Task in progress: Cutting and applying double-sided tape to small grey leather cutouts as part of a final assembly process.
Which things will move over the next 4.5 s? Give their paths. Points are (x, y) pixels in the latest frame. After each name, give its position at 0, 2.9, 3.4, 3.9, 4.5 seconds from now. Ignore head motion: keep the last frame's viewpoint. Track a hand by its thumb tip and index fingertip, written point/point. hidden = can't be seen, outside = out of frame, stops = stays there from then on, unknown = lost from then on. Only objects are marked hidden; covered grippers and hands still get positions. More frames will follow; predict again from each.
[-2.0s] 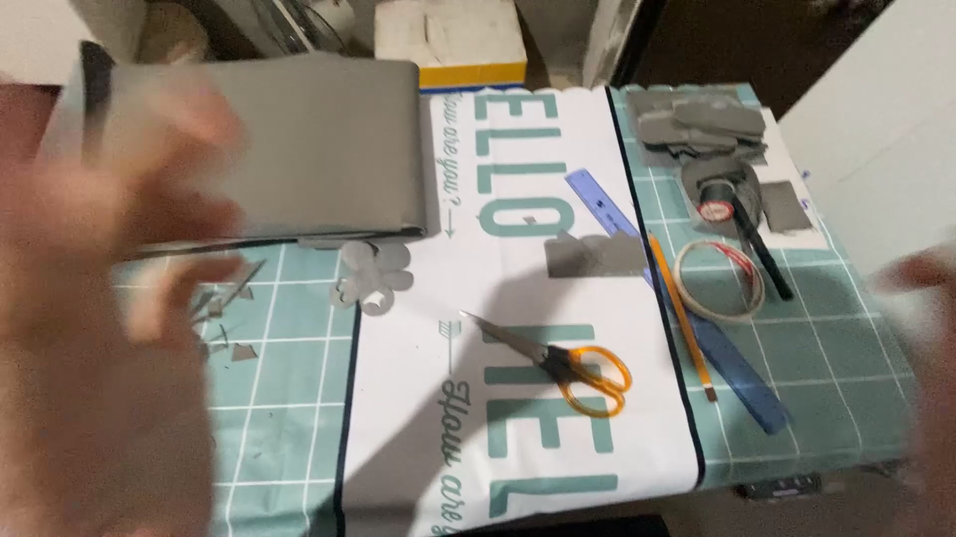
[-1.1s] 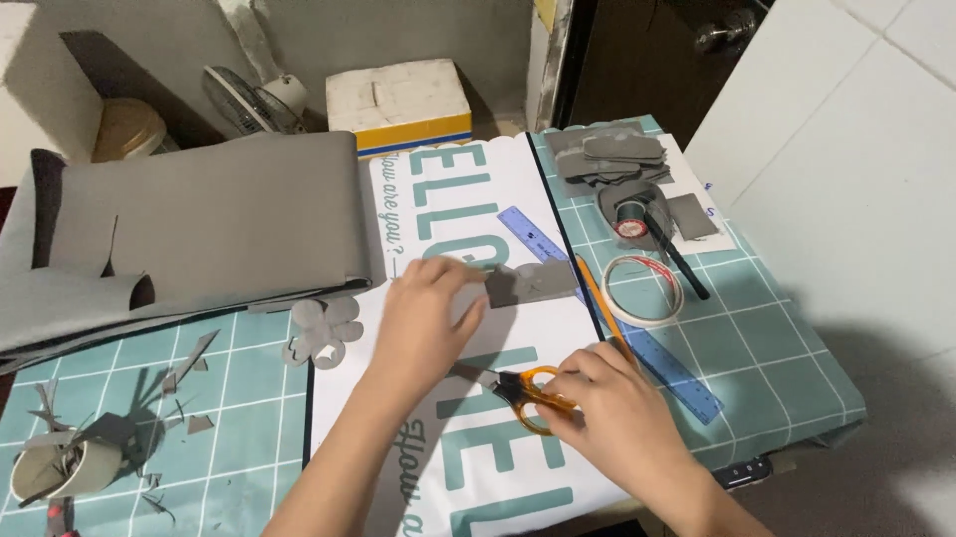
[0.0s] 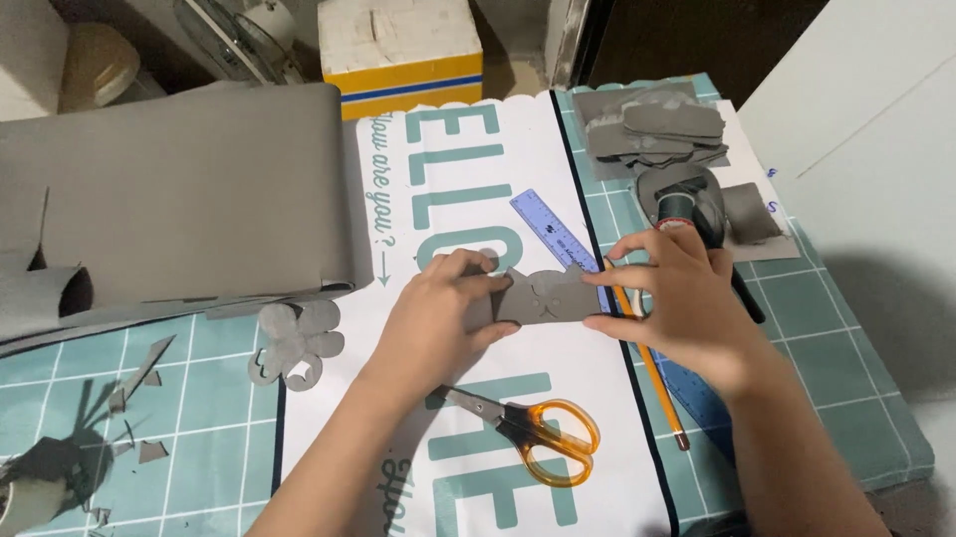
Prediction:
roll of double-sided tape: (633, 291) (633, 291) (633, 291) (633, 291) (686, 303)
grey leather cat-shaped cutout: (547, 297) (498, 333) stops
left hand: (512, 332)/(507, 283) outside unknown

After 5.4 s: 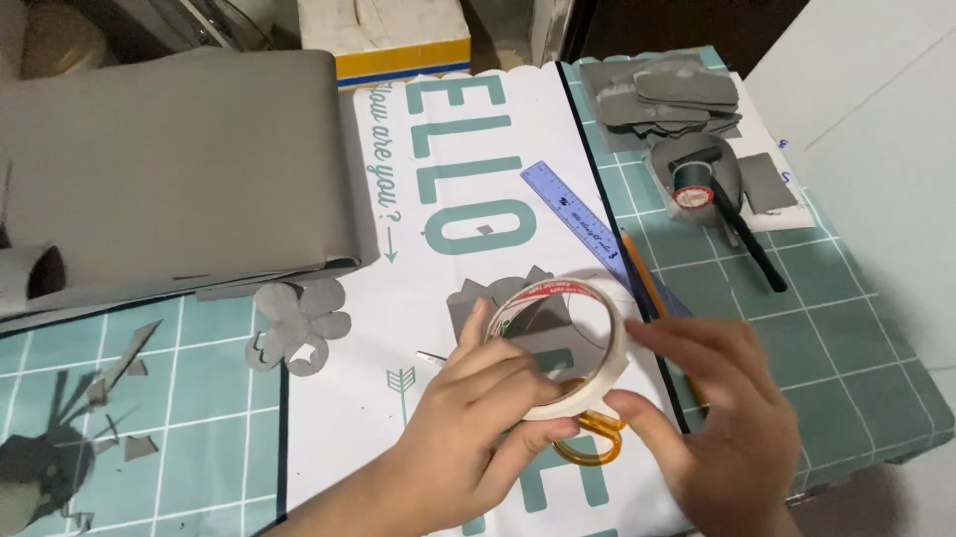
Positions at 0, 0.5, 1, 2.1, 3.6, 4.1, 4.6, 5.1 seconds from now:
orange-handled scissors: (575, 428) (575, 428) (575, 428) (575, 428) (589, 410) (724, 410) (645, 455) (646, 472)
roll of double-sided tape: (556, 348) (538, 353) (503, 368) (426, 314) (420, 332) (441, 346) (447, 355) (449, 356)
left hand: (565, 422)/(551, 408) (564, 422)/(543, 409) (562, 391)/(585, 393) (487, 338)/(471, 306) (489, 352)/(477, 323) (518, 368)/(502, 344) (515, 344)/(518, 358) (518, 356)/(524, 367)
right hand: (606, 389)/(645, 331) (632, 383)/(644, 382) (609, 435)/(608, 424) (701, 340)/(706, 241) (641, 461)/(636, 433) (673, 468)/(676, 464) (602, 533)/(662, 505) outside/(657, 513)

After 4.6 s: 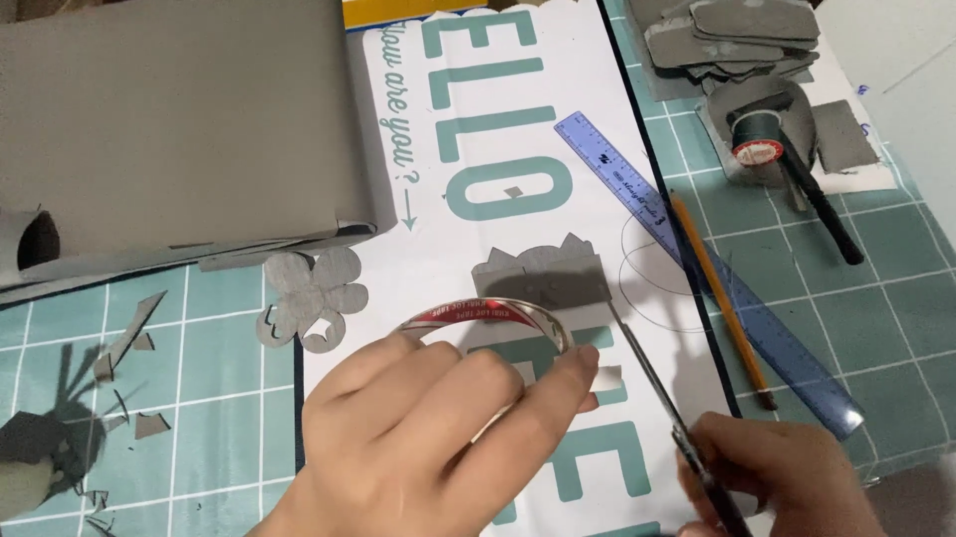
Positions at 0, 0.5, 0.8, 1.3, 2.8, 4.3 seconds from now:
orange-handled scissors: (687, 447) (687, 463) (686, 464) (687, 466) (604, 460) (665, 444)
roll of double-sided tape: (481, 355) (489, 355) (488, 356) (485, 362) (499, 378) (553, 493)
left hand: (566, 346)/(572, 364) (570, 360)/(578, 374) (578, 367)/(576, 377) (592, 392)/(570, 372) (577, 385)/(533, 350) (582, 395)/(566, 407)
right hand: (639, 531)/(705, 502) outside/(698, 509) outside/(685, 482) outside/(695, 499) (553, 492)/(591, 498) (684, 479)/(707, 407)

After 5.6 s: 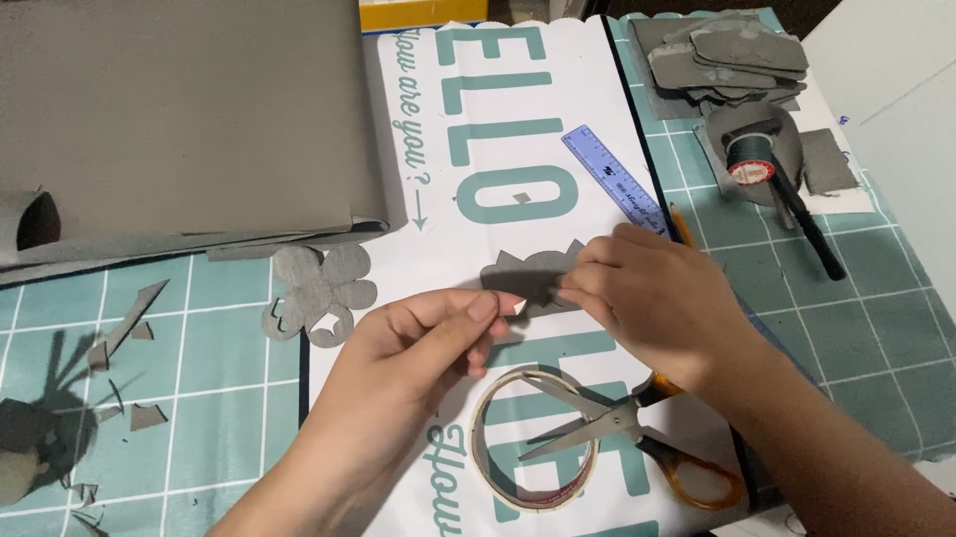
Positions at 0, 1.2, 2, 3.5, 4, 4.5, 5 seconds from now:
tiny snippet of white tape: (518, 306) (553, 352) (554, 351) (558, 380) (561, 364) (558, 353) (555, 358)
tiny grey leather piece: (559, 286) (556, 351) (554, 348) (559, 375) (561, 366) stops
left hand: (490, 302)/(522, 306) (537, 356)/(546, 347) (544, 369)/(538, 332) (541, 368)/(531, 293) (533, 356)/(533, 285) (538, 364)/(533, 283) (540, 367)/(489, 247)
right hand: (564, 293)/(577, 286) (564, 361)/(555, 347) (564, 372)/(557, 358) (569, 386)/(580, 389) (573, 375)/(587, 374) (573, 357)/(586, 359) (566, 367)/(568, 360)

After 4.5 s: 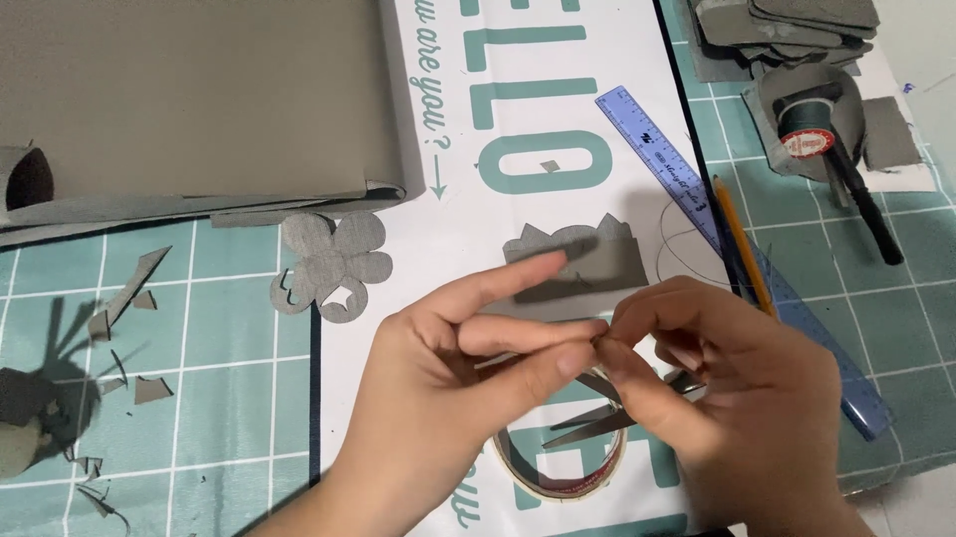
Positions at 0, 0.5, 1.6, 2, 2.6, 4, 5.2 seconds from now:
orange-handled scissors: (615, 413) (615, 413) (669, 412) (678, 408) (765, 446) (673, 435) (673, 435)
tiny snippet of white tape: (596, 343) (596, 350) (610, 361) (626, 382) (615, 376) (602, 359) (592, 355)
tiny grey leather piece: (596, 343) (597, 351) (610, 360) (624, 379) (615, 376) hidden hidden
left hand: (579, 357)/(570, 264) (583, 362)/(523, 222) (597, 373)/(599, 364) (607, 394)/(611, 385) (602, 390)/(603, 380) (591, 381)/(582, 386) (588, 378)/(586, 383)
right hand: (610, 346)/(625, 349) (603, 359)/(607, 351) (721, 456)/(721, 382) (713, 464)/(727, 395) (747, 480)/(755, 448) (653, 486)/(706, 477) (651, 480)/(716, 491)

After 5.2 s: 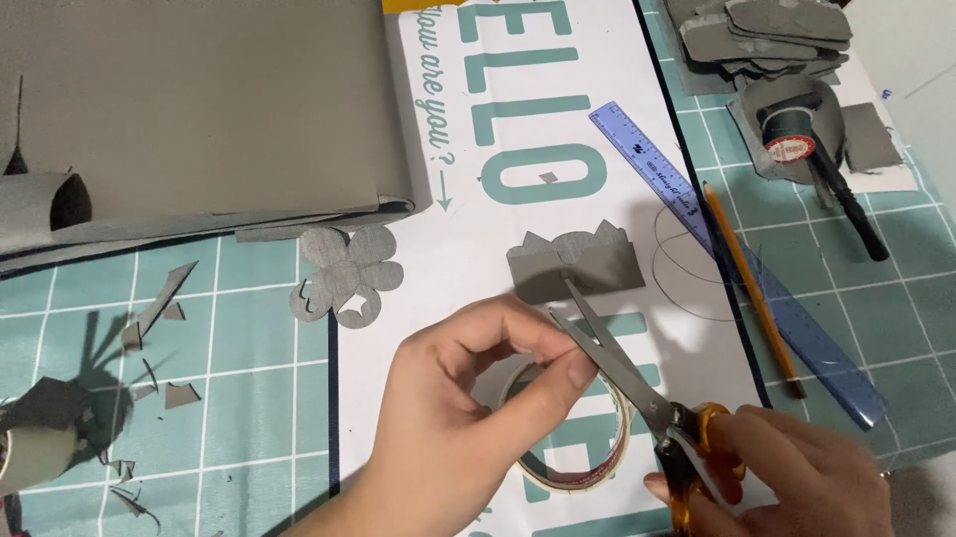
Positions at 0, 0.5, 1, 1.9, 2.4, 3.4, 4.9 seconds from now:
orange-handled scissors: (671, 425) (670, 425) (673, 426) (692, 439) (693, 443) (701, 441) (709, 396)
tiny snippet of white tape: (586, 342) (593, 345) (593, 350) (585, 339) (589, 339) (583, 331) (553, 358)
left hand: (582, 362)/(581, 367) (581, 365)/(573, 374) (578, 367)/(564, 376) (576, 348)/(567, 357) (578, 348)/(569, 357) (579, 348)/(568, 353) (528, 365)/(536, 381)
right hand: (653, 470)/(714, 478) (654, 477)/(704, 466) (656, 469)/(706, 454) (691, 497)/(725, 458) (690, 498)/(709, 455) (723, 506)/(727, 466) (745, 461)/(743, 425)

